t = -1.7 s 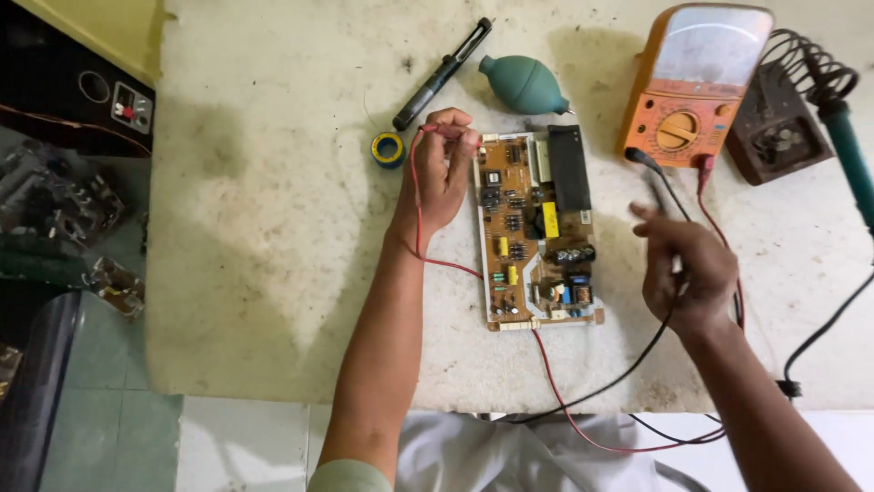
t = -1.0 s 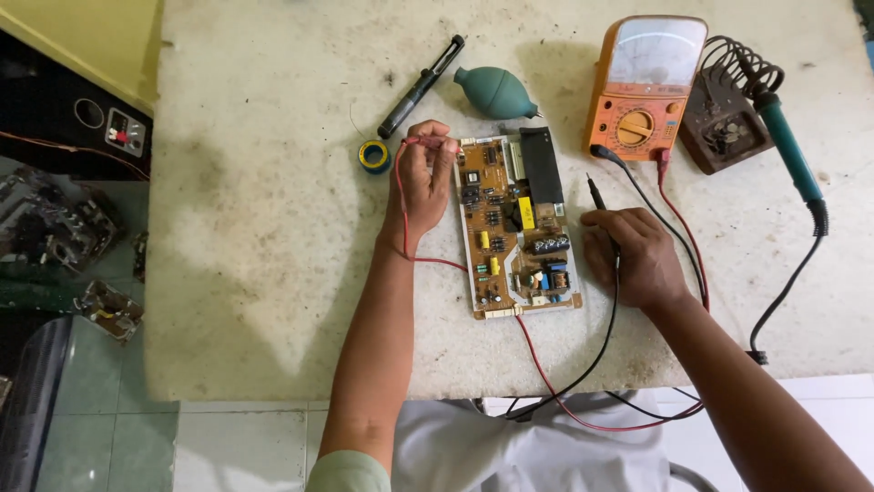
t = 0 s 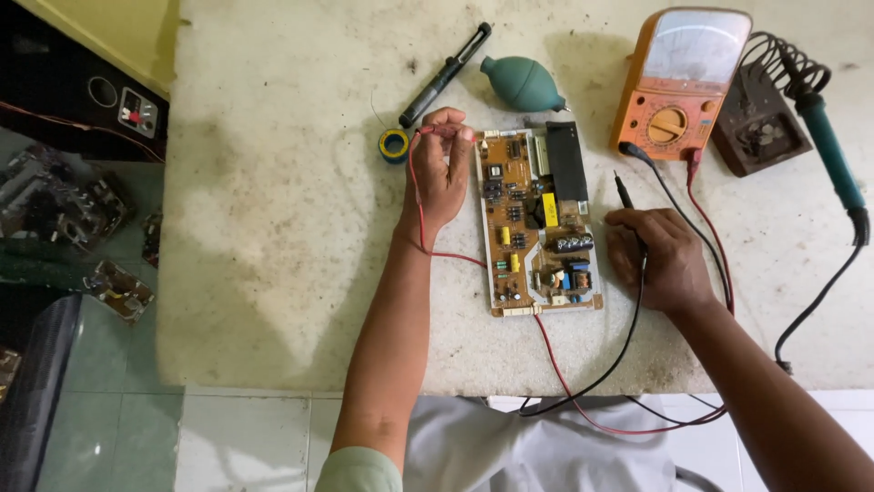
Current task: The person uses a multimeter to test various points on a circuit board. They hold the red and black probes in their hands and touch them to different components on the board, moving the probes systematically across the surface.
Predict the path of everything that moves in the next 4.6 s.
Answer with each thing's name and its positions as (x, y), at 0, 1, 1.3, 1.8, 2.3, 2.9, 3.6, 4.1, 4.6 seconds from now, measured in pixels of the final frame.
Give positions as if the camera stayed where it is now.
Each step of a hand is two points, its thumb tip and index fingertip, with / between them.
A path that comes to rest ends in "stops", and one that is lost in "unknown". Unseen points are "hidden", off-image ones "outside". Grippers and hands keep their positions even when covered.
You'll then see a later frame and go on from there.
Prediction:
red multimeter probe: (448, 131) (458, 134) (457, 134) (545, 199) (555, 201) (558, 205) (559, 206) (552, 190) (564, 190)
black multimeter probe: (630, 212) (628, 210) (630, 210) (654, 208) (642, 219) (637, 220) (638, 221) (639, 226) (621, 237)
left hand: (464, 131)/(462, 118) (474, 136)/(471, 124) (476, 137)/(472, 126) (574, 212)/(572, 202) (581, 209)/(577, 204) (581, 213)/(579, 209) (580, 212)/(580, 209) (576, 204)/(573, 203) (588, 201)/(582, 205)
right hand: (613, 243)/(608, 223) (614, 236)/(610, 228) (610, 236)/(608, 219) (659, 219)/(640, 195) (610, 222)/(625, 212) (608, 217)/(620, 213) (608, 219)/(619, 214) (611, 224)/(621, 217) (592, 236)/(598, 224)

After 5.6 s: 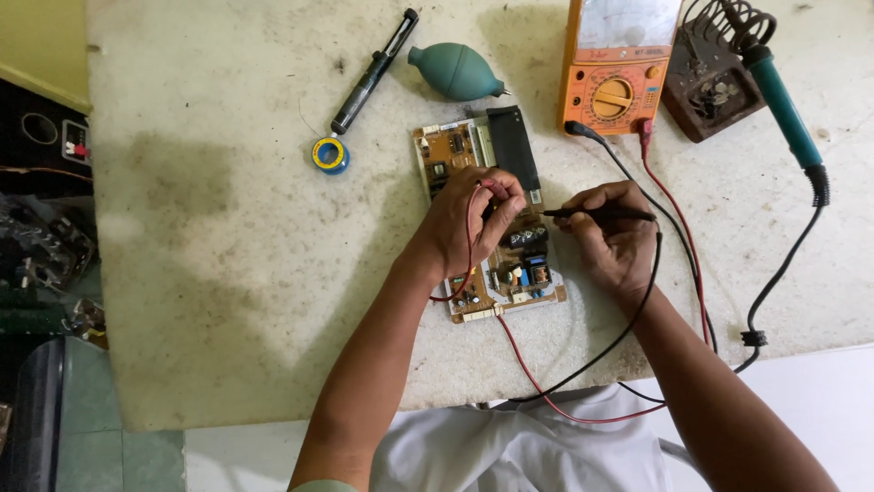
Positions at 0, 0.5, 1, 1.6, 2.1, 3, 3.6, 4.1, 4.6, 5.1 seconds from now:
red multimeter probe: (496, 189) (504, 195) (504, 193) (505, 193) (504, 180) (515, 178) (519, 175) (512, 176) (421, 169) (403, 301)
black multimeter probe: (601, 213) (594, 212) (593, 210) (593, 212) (602, 225) (572, 230) (555, 246) (559, 240) (609, 202) (619, 260)
left hand: (524, 199)/(521, 203) (529, 203)/(523, 207) (528, 202)/(526, 205) (531, 202)/(530, 203) (533, 194)/(529, 205) (537, 191)/(534, 191) (538, 194)/(529, 191) (538, 193)/(531, 192) (447, 173)/(450, 169) (419, 301)/(425, 291)
right hand: (573, 210)/(589, 207) (566, 210)/(581, 205) (567, 210)/(580, 205) (564, 210)/(576, 206) (575, 220)/(592, 219) (545, 229)/(560, 223) (534, 243)/(541, 240) (538, 237)/(547, 235) (588, 199)/(605, 196) (599, 255)/(612, 252)

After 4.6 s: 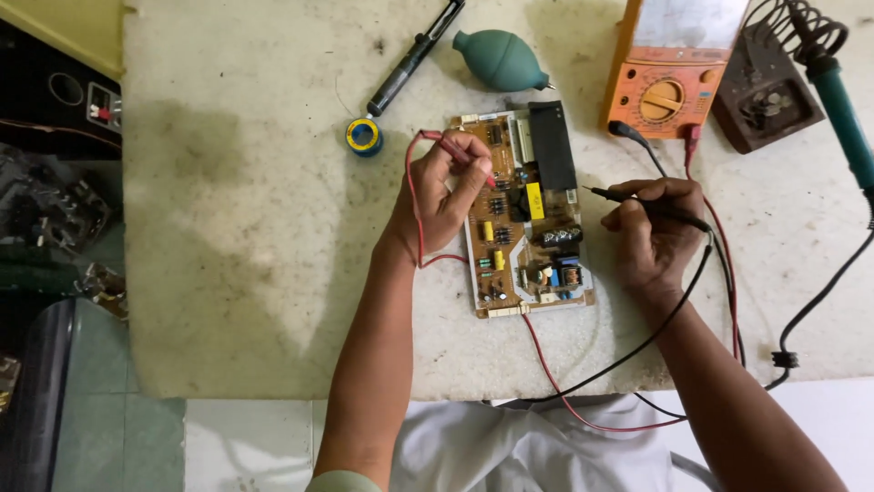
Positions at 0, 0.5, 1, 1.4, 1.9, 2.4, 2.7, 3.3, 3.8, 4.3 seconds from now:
red multimeter probe: (463, 157) (434, 292) (444, 372) (480, 434) (518, 485) (358, 288) (356, 298) (491, 299) (499, 297) (499, 297)
black multimeter probe: (650, 206) (657, 267) (560, 307) (564, 298) (596, 284) (594, 301) (619, 275) (612, 299) (597, 305) (592, 308)
brown circuit board: (523, 209) (523, 209) (515, 221) (485, 238) (477, 249) (475, 244) (474, 243) stops
left hand: (489, 164)/(492, 160) (451, 293)/(456, 283) (451, 372)/(456, 365) (487, 435)/(491, 427) outside/(544, 491) (370, 280)/(371, 273) (368, 291)/(368, 285) (523, 300)/(515, 287) (528, 296)/(522, 284) (524, 295)/(523, 283)
right hand: (628, 202)/(646, 200) (637, 260)/(652, 258) (477, 345)/(553, 303) (509, 350)/(553, 283) (550, 330)/(574, 274) (534, 333)/(584, 298) (561, 287)/(608, 264) (573, 298)/(588, 286) (558, 301)/(564, 288) (554, 304)/(563, 294)

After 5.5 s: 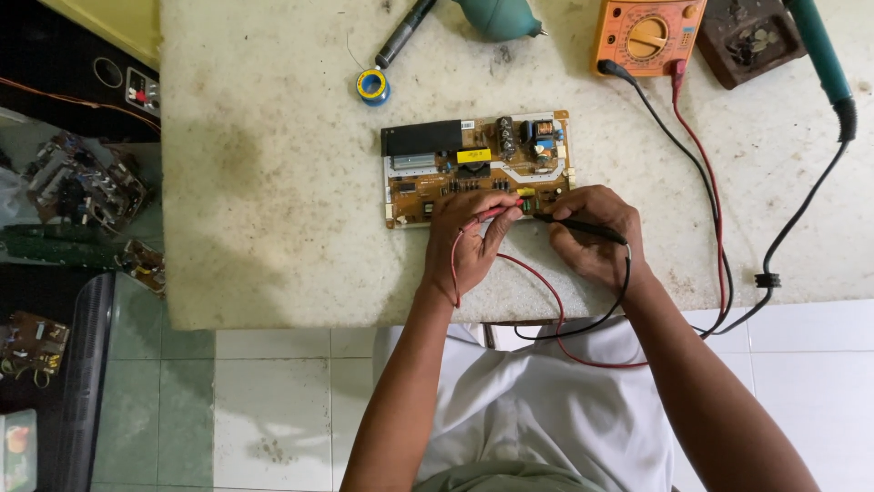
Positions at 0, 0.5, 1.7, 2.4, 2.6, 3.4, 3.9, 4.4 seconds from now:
red multimeter probe: (496, 212) (498, 212) (505, 217) (507, 217) (507, 216) (514, 213) (520, 214) (524, 214)
black multimeter probe: (582, 227) (583, 227) (590, 227) (584, 227) (584, 227) (613, 214) stops
left hand: (517, 207)/(516, 202) (522, 209)/(520, 203) (530, 212)/(527, 202) (533, 214)/(530, 205) (532, 214)/(530, 203) (542, 210)/(536, 204) (548, 213)/(543, 207) (548, 211)/(544, 205)
right hand: (554, 226)/(559, 216) (554, 225)/(559, 217) (566, 223)/(564, 210) (560, 223)/(563, 215) (560, 222)/(564, 214) (587, 208)/(591, 204) stops

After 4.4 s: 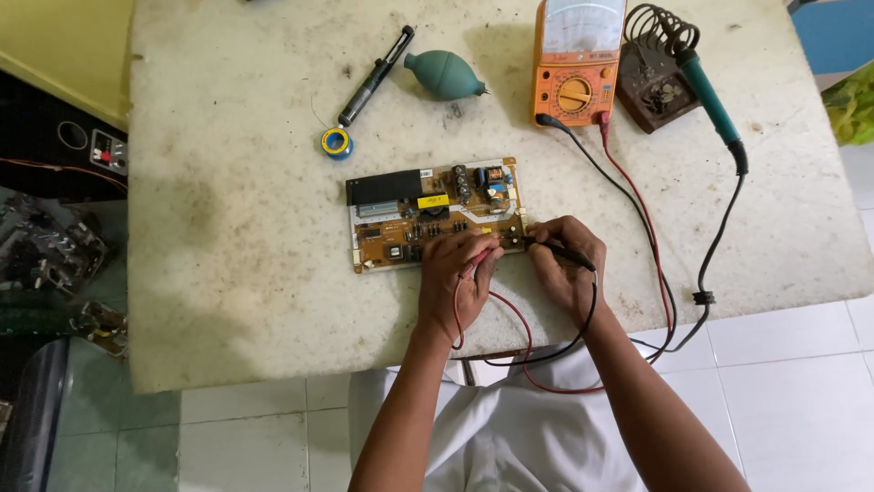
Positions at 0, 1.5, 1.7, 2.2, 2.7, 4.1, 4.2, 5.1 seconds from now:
red multimeter probe: (481, 256) (545, 263) (544, 263) (550, 266) (549, 267) (500, 296) stops
black multimeter probe: (561, 253) (583, 199) (574, 207) (564, 216) (557, 221) (558, 226) stops
left hand: (501, 252)/(498, 246) (565, 273)/(563, 256) (566, 269)/(559, 256) (558, 275)/(555, 266) (555, 279)/(552, 282) (513, 288)/(502, 263) (510, 286)/(499, 262) (506, 279)/(498, 256)
right hand: (536, 245)/(538, 241) (559, 206)/(566, 198) (544, 214)/(553, 207) (532, 223)/(538, 217) (527, 228)/(532, 223) (525, 239)/(529, 231) stops

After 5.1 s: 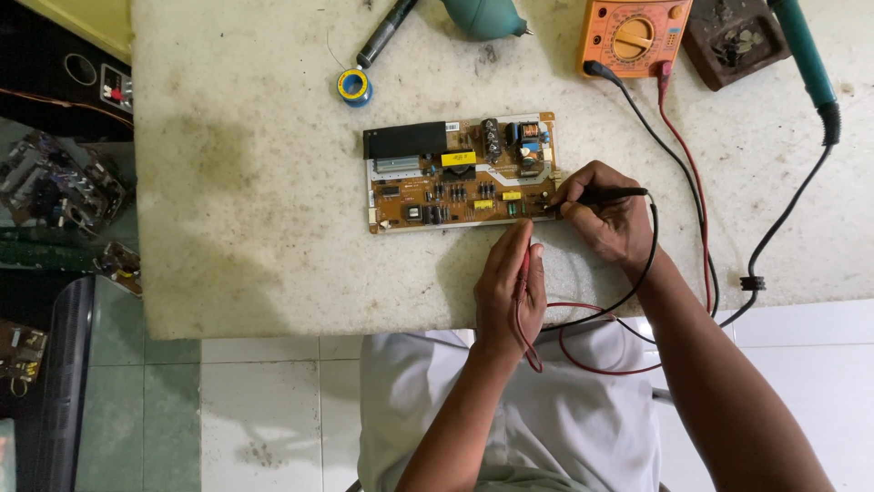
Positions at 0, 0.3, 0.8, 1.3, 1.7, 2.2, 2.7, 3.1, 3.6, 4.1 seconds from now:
red multimeter probe: (524, 262) (524, 263) (501, 191) (496, 190) (496, 189) (469, 239) (485, 235) (485, 234) (485, 233) (474, 232)
black multimeter probe: (598, 197) (599, 196) (605, 167) (600, 169) (600, 170) (588, 182) (589, 183) (580, 183) (580, 183) (574, 188)
left hand: (539, 248)/(532, 222) (539, 249)/(532, 223) (523, 191)/(516, 185) (515, 188)/(509, 182) (514, 189)/(506, 182) (489, 234)/(480, 225) (507, 235)/(501, 220) (506, 230)/(502, 221) (506, 230)/(503, 220) (492, 228)/(491, 221)
right hand: (561, 204)/(568, 200) (560, 205)/(567, 200) (570, 166)/(588, 158) (562, 169)/(577, 163) (563, 169)/(578, 163) (554, 181)/(567, 174) (556, 188)/(566, 184) (548, 190)/(556, 185) stops

